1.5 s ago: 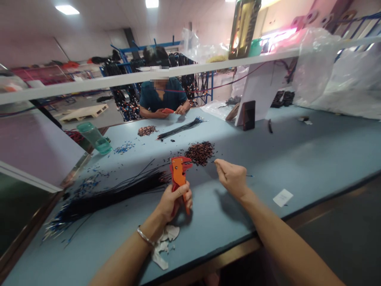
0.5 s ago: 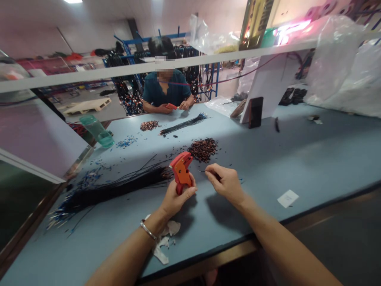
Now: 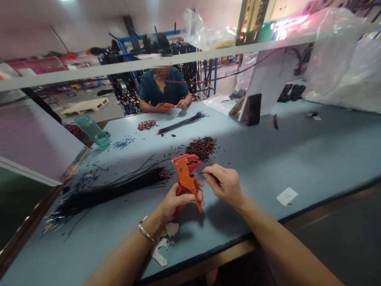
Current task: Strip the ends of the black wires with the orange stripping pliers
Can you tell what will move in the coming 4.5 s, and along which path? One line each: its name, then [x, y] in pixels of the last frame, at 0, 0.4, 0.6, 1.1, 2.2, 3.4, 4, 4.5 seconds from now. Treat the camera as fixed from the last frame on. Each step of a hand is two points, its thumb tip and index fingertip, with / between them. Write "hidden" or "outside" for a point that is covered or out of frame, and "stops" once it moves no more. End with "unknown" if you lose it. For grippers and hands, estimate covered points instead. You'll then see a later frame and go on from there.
orange and red wire stripping pliers: [187, 180] [186, 184] [198, 192] [204, 196] [203, 194] [198, 187] [168, 172] [188, 182]
thin black wire: [215, 178] [217, 173] [217, 174] [215, 178] hidden hidden [221, 170] [219, 166]
left hand: [194, 197]/[202, 186] [194, 189]/[194, 179] [196, 196]/[199, 181] [195, 195]/[200, 181] [193, 194]/[198, 181] [196, 189]/[192, 192] [177, 174]/[179, 173] [192, 197]/[197, 193]
right hand: [207, 174]/[203, 176] [208, 171]/[206, 174] [203, 176]/[204, 178] [205, 183]/[207, 184] [210, 189]/[208, 189] [204, 187]/[204, 187] [209, 171]/[208, 173] [210, 168]/[208, 168]

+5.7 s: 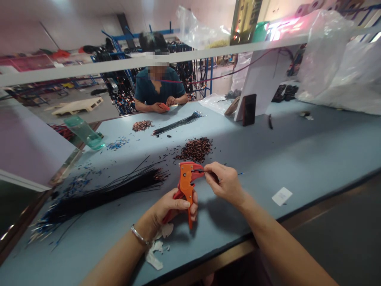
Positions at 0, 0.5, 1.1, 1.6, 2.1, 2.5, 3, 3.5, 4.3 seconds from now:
orange and red wire stripping pliers: [186, 188] [187, 188] [187, 189] [187, 189] [187, 189] [186, 187] [172, 179] [188, 188] [197, 192]
left hand: [190, 205]/[196, 201] [193, 205]/[195, 202] [194, 205]/[192, 205] [195, 202]/[191, 204] [197, 200]/[190, 204] [195, 199]/[190, 202] [184, 188]/[185, 182] [190, 193]/[189, 185] [193, 195]/[193, 185]
right hand: [207, 173]/[204, 175] [208, 172]/[204, 174] [207, 172]/[204, 174] [208, 171]/[206, 174] [208, 172]/[204, 173] [206, 169]/[202, 170] [209, 167]/[206, 168] [202, 173]/[204, 177] [203, 187]/[201, 186]

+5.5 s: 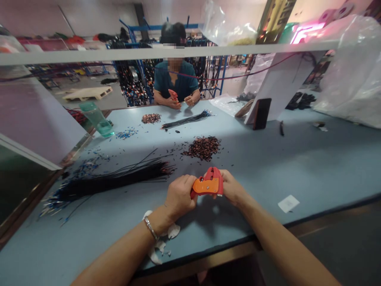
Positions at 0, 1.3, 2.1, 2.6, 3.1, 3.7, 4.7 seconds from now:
orange and red wire stripping pliers: [201, 187] [172, 166] [195, 183] [194, 183] [194, 183] hidden [194, 183]
thin black wire: hidden [217, 175] [222, 168] [222, 171] [222, 172] stops
left hand: [197, 189]/[197, 186] [185, 172]/[183, 171] [197, 196]/[201, 198] stops
right hand: [208, 185]/[206, 185] [208, 175]/[208, 178] [215, 167]/[215, 171] [215, 168]/[210, 171] [216, 169]/[210, 170] [217, 169]/[213, 171] [217, 169]/[213, 173]

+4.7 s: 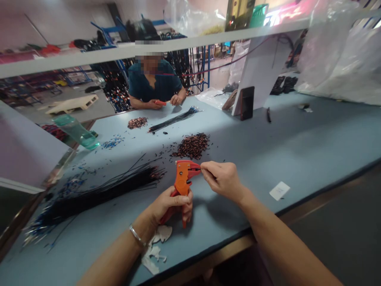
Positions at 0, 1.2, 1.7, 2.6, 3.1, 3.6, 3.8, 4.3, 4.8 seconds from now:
orange and red wire stripping pliers: [182, 187] [181, 184] [168, 176] [188, 187] [192, 190] [193, 191] [193, 191] [192, 191] [190, 190]
left hand: [190, 201]/[186, 204] [191, 193]/[181, 202] [177, 182]/[177, 188] [188, 193]/[189, 183] [187, 192]/[188, 183] [186, 191]/[188, 183] [186, 192]/[188, 183] [187, 192]/[188, 186] [187, 191]/[186, 194]
right hand: [204, 169]/[202, 173] [203, 169]/[199, 171] [207, 164]/[203, 165] [198, 170]/[198, 174] [195, 183]/[196, 183] [200, 184]/[200, 187] [200, 185]/[198, 187] [199, 187]/[198, 189] [194, 190]/[199, 190]

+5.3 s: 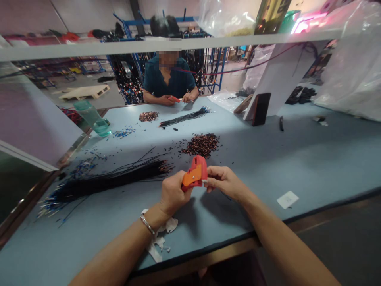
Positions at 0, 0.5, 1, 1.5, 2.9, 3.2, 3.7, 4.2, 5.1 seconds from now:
orange and red wire stripping pliers: [190, 178] [154, 164] [167, 165] [183, 173] [192, 182] [192, 182] [192, 182] stops
thin black wire: [214, 177] [217, 171] [217, 166] [222, 165] [224, 168] stops
left hand: [192, 181]/[188, 184] [172, 165]/[166, 164] [180, 169]/[179, 169] [193, 188]/[194, 184] [196, 202]/[201, 199] [196, 202]/[201, 199] [196, 202]/[201, 199] [196, 198]/[201, 195] [195, 198]/[200, 194]
right hand: [202, 181]/[203, 181] [211, 172]/[207, 174] [212, 165]/[208, 168] [214, 163]/[212, 165] [214, 166]/[213, 170] [215, 167]/[212, 170] [215, 166]/[210, 169] [217, 165]/[211, 166] [214, 167]/[211, 167]

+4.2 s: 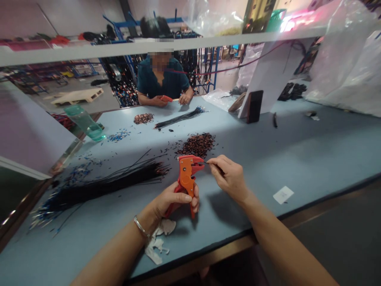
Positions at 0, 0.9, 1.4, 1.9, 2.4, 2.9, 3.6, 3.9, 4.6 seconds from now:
thin black wire: [217, 168] [219, 169] [208, 179] [220, 167] [218, 169] stops
left hand: [192, 200]/[197, 196] [192, 199]/[197, 195] [191, 198]/[197, 194] [192, 200]/[197, 196] [192, 202]/[197, 197] [193, 203]/[198, 199] [196, 202]/[196, 202] [196, 200]/[195, 202] [197, 198]/[192, 202]
right hand: [212, 165]/[206, 166] [210, 167]/[206, 167] [202, 177]/[199, 180] [212, 165]/[209, 166] [213, 168]/[206, 167] [211, 169]/[207, 171] stops

